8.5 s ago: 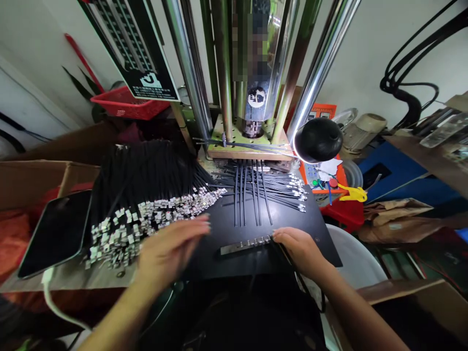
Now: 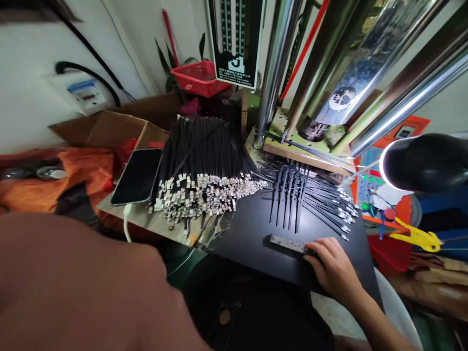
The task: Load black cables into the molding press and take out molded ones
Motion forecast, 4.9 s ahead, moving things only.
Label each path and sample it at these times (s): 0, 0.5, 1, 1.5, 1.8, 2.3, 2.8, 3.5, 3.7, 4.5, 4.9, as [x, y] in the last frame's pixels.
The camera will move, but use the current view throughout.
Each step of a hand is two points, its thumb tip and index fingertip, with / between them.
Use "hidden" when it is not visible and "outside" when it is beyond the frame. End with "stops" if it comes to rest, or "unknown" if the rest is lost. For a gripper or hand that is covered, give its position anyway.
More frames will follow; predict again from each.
slotted metal jig bar: [298, 248] [284, 249] [284, 249] [284, 249] [284, 249] [284, 249] [283, 249] [287, 249] [288, 249] [294, 250] [286, 247]
bunch of black cables: hidden [239, 156] [257, 178] [276, 197] [267, 200] [209, 211] [219, 250] [284, 279] [284, 279] [282, 281] [277, 277]
right hand: [312, 254]/[308, 249] [226, 170]/[242, 179] [264, 211]/[273, 212] [298, 236]/[306, 240] [276, 234]/[288, 239] [378, 245]/[368, 247] [324, 268]/[314, 265] [299, 263]/[293, 261] [303, 262]/[295, 259] [319, 257]/[314, 256] [313, 261]/[303, 260]

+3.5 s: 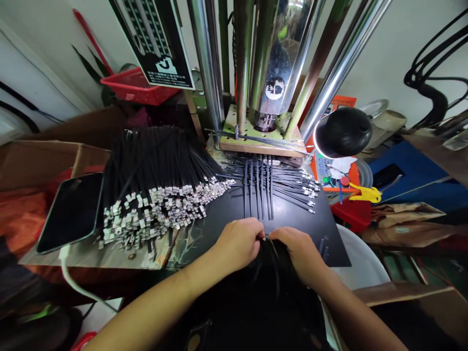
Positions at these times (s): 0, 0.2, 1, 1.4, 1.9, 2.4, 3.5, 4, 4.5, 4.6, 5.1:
slotted metal jig bar: hidden hidden [260, 139] [260, 139] [260, 139] [260, 139] hidden hidden [265, 154] [271, 175] [295, 206]
bunch of black cables: [257, 189] [257, 189] [257, 189] [257, 189] [257, 189] [257, 189] [257, 189] [257, 189] [258, 201] [258, 207] [280, 224]
left hand: [254, 241]/[260, 242] [254, 242]/[260, 244] [250, 236]/[255, 243] [238, 229]/[247, 223] [267, 234]/[277, 223] [240, 240]/[244, 239] unknown
right hand: [274, 245]/[267, 246] [277, 243]/[269, 243] [289, 234]/[285, 235] [284, 240]/[276, 242] [293, 227]/[288, 215] [290, 240]/[282, 231] [251, 130]/[251, 132] unknown

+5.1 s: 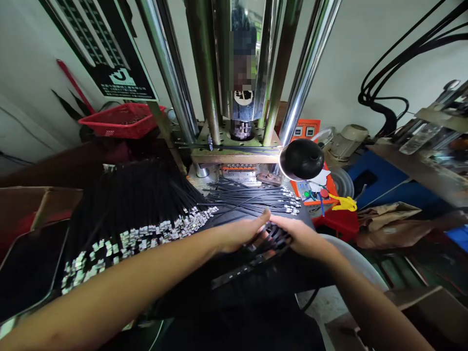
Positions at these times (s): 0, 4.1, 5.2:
slotted metal jig bar: [269, 232] [259, 264] [259, 264]
right hand: [281, 234]/[267, 225] [235, 233]/[227, 233] [242, 226]/[243, 226]

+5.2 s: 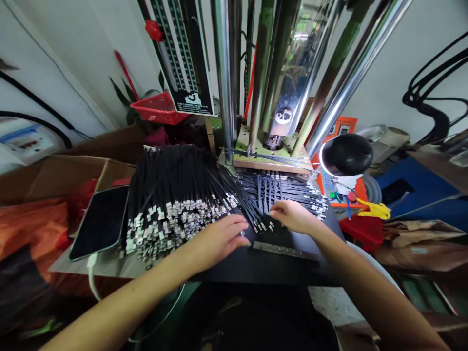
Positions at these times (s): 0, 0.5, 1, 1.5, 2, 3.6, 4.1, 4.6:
slotted metal jig bar: [285, 252] [285, 252] [285, 252] [288, 251] [288, 250] [277, 253] [274, 253] [272, 252]
bunch of black cables: [223, 198] [220, 224] [215, 259] [288, 279] [290, 279] [280, 281] [279, 280] [276, 282]
right hand: [269, 214]/[269, 215] [312, 226]/[310, 228] [350, 255]/[331, 255] [298, 255]/[292, 257] [305, 252]/[302, 253] unknown

